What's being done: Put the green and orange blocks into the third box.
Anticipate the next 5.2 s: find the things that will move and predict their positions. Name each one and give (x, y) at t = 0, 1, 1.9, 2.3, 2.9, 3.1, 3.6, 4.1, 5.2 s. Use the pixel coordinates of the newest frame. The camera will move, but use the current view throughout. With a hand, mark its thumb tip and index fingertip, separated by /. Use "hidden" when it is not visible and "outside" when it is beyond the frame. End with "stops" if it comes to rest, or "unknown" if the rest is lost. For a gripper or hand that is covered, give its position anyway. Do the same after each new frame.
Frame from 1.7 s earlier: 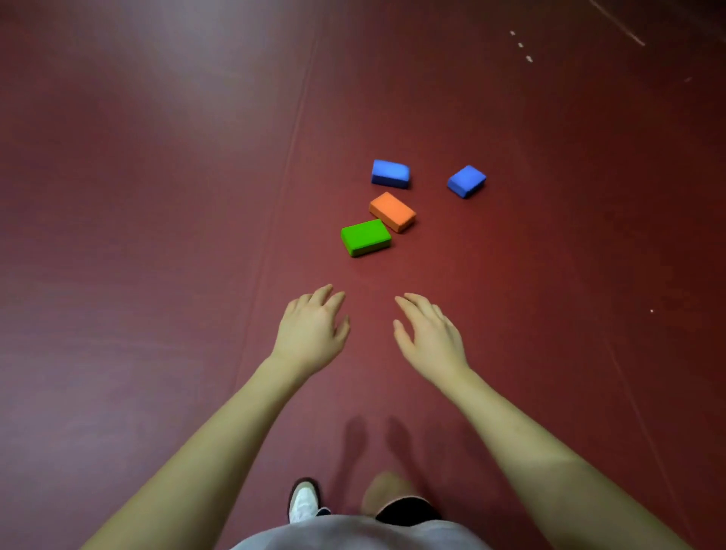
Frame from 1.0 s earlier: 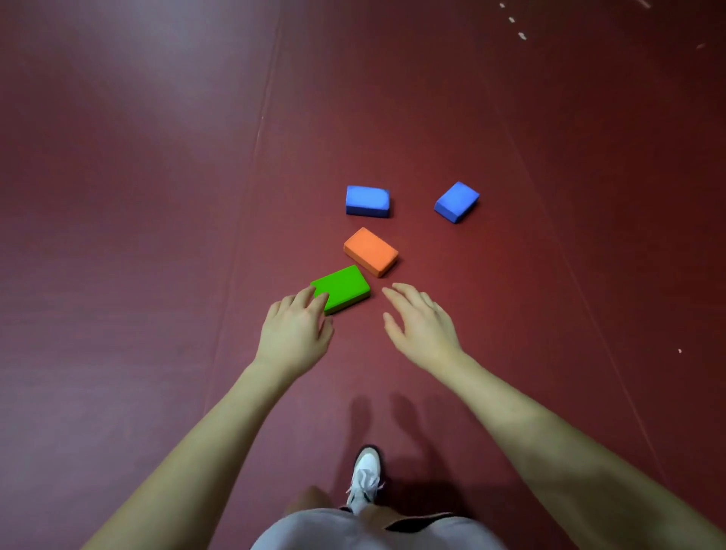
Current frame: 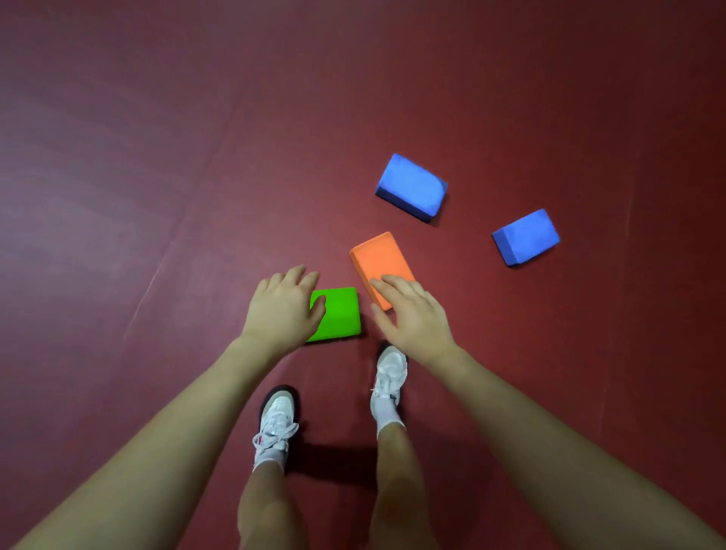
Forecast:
green foam block: (329, 314) (329, 314) (324, 333) (327, 312) (339, 279) (342, 277) (371, 267) (371, 277) outside
orange foam block: (383, 269) (383, 269) (383, 269) (383, 269) (383, 269) (388, 268) (401, 259) (405, 253) outside
left hand: (322, 302)/(310, 287) (327, 308)/(316, 278) (332, 331)/(328, 312) (334, 316)/(331, 299) (354, 283)/(341, 261) (357, 278)/(343, 257) (385, 266)/(372, 245) (387, 275)/(371, 246) outside
right hand: (374, 309)/(373, 292) (334, 310)/(337, 278) (341, 331)/(341, 311) (345, 309)/(342, 291) (364, 287)/(374, 259) (372, 282)/(378, 258) (397, 281)/(407, 245) (404, 274)/(411, 241) outside

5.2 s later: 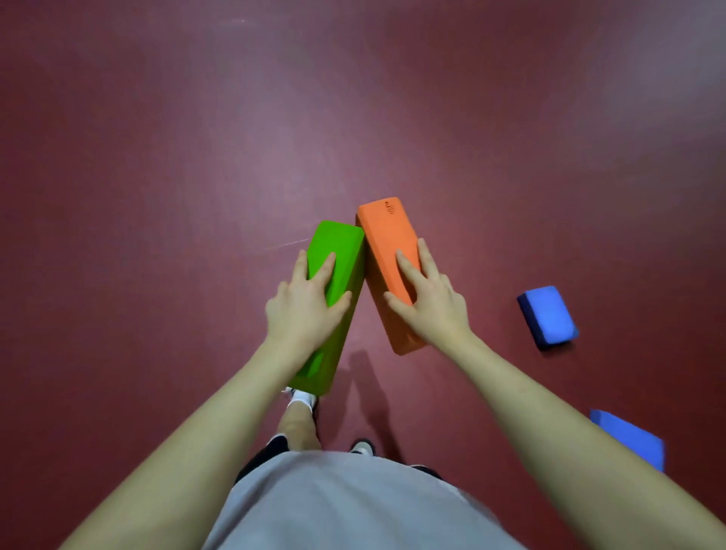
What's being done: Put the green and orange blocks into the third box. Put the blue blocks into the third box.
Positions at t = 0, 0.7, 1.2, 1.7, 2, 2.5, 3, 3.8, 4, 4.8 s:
green foam block: (329, 304) outside outside outside outside outside outside outside outside outside
orange foam block: (395, 274) outside outside outside outside outside outside outside outside outside
left hand: (348, 290)/(330, 248) outside outside outside unknown
right hand: (387, 293)/(398, 247) outside outside outside outside outside outside outside outside outside

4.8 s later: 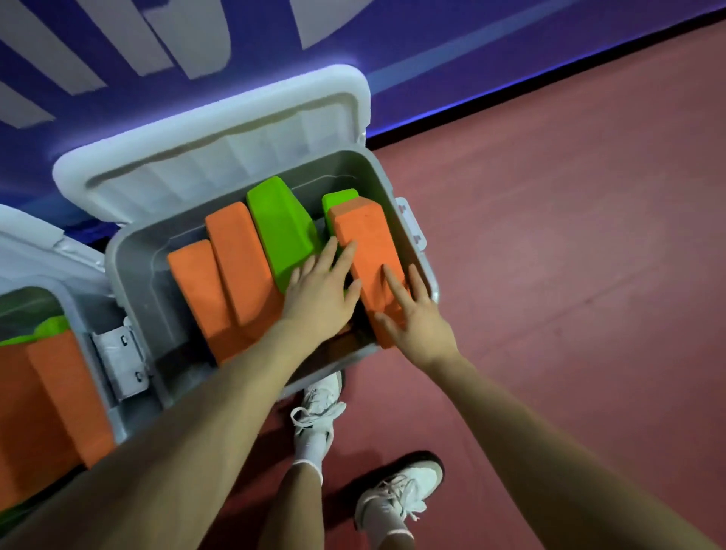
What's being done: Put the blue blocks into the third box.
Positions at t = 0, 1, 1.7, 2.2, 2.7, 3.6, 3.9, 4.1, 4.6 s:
orange foam block: (372, 270) outside hidden hidden hidden hidden hidden hidden hidden
left hand: (357, 276)/(350, 233) outside unknown
right hand: (377, 310)/(385, 264) outside unknown

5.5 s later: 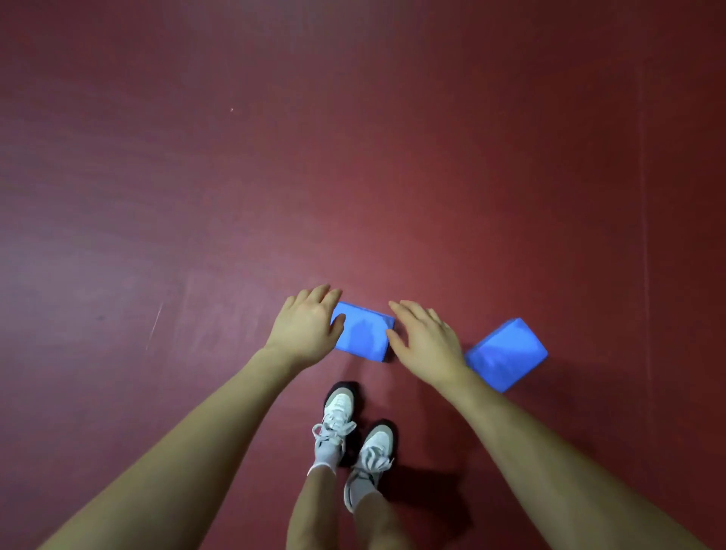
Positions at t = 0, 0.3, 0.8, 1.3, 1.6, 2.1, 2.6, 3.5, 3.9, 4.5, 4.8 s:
blue foam block: (361, 331) (361, 331) (361, 331) (353, 344) (349, 347) (376, 304) (436, 294) (485, 328) (472, 319) (459, 300) (453, 281)
blue foam block: (506, 354) (506, 354) (506, 354) (506, 354) (506, 354) (506, 354) (506, 354) (506, 354) (505, 344) (512, 314) (516, 292)
left hand: (341, 311)/(338, 282) (344, 316)/(339, 299) (356, 323)/(355, 300) (350, 351)/(349, 328) (347, 353)/(344, 335) (370, 313)/(370, 287) (441, 306)/(433, 287) (496, 341)/(490, 320) (480, 335)/(478, 310) (475, 305)/(467, 281) (473, 286)/(460, 255)
right hand: (390, 328)/(392, 296) (372, 324)/(376, 302) (360, 338)/(376, 306) (366, 360)/(377, 336) (356, 354)/(365, 328) (386, 321)/(389, 290) (458, 303)/(460, 285) (502, 362)/(540, 367) (501, 351)/(532, 348) (506, 325)/(523, 305) (511, 303)/(532, 274)

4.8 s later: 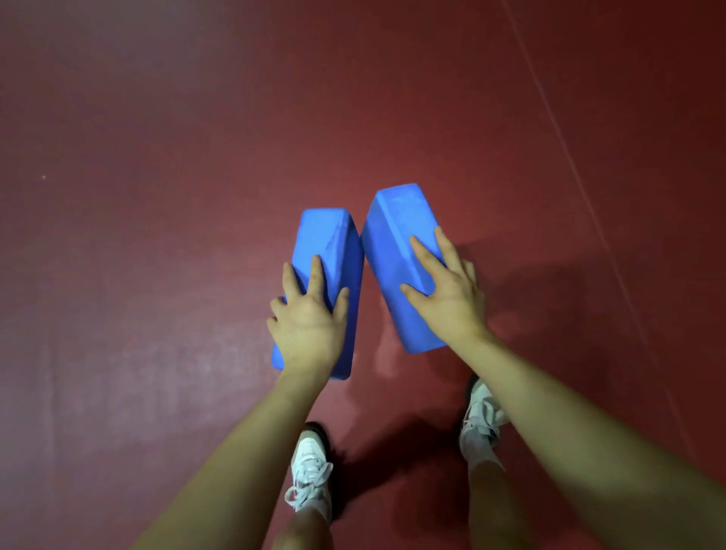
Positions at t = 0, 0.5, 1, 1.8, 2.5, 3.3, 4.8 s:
blue foam block: (321, 291) (135, 383) outside hidden hidden hidden hidden
blue foam block: (408, 268) (324, 257) (27, 506) hidden hidden hidden hidden
left hand: (342, 289)/(311, 255) (169, 343)/(89, 293) unknown
right hand: (404, 286)/(413, 239) (308, 287)/(282, 194) outside unknown

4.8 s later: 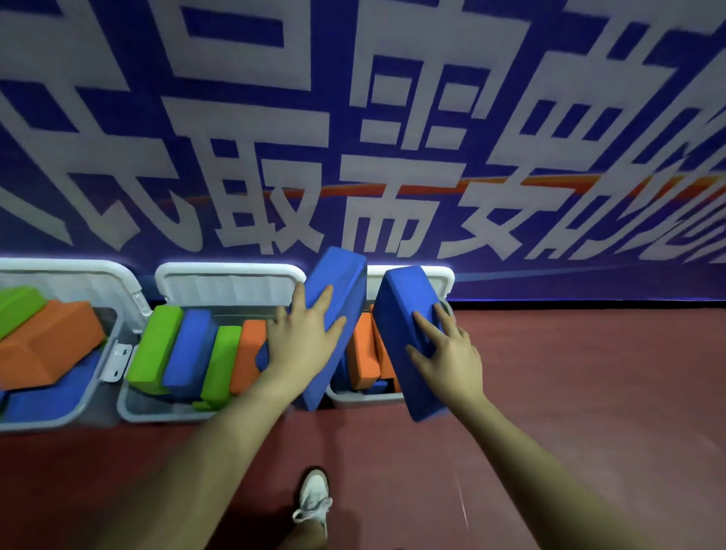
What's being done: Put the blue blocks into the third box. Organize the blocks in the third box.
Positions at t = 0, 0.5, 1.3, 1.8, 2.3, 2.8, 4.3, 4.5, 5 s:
blue foam block: (319, 325) (330, 327) (341, 327) (341, 329) (331, 309) (312, 307) (329, 313) stops
blue foam block: (413, 340) (383, 326) (374, 345) (381, 346) (381, 327) (361, 327) (303, 308) (304, 308) (311, 311)
orange foam block: (363, 352) (363, 352) (363, 352) (363, 352) (363, 352) (363, 352) (363, 352) (340, 361) (364, 355)
left hand: (340, 313)/(326, 277) (341, 327)/(333, 312) (355, 342)/(348, 322) (351, 345)/(341, 320) (337, 341)/(334, 316) (313, 344)/(312, 312) (309, 333)/(301, 315) (320, 331)/(311, 313) (327, 331)/(320, 309)
right hand: (409, 344)/(415, 310) (382, 336)/(387, 316) (374, 359)/(379, 331) (378, 366)/(385, 336) (374, 350)/(383, 328) (354, 353)/(360, 334) (333, 334)/(338, 315) (335, 360)/(331, 343) (356, 372)/(362, 359)

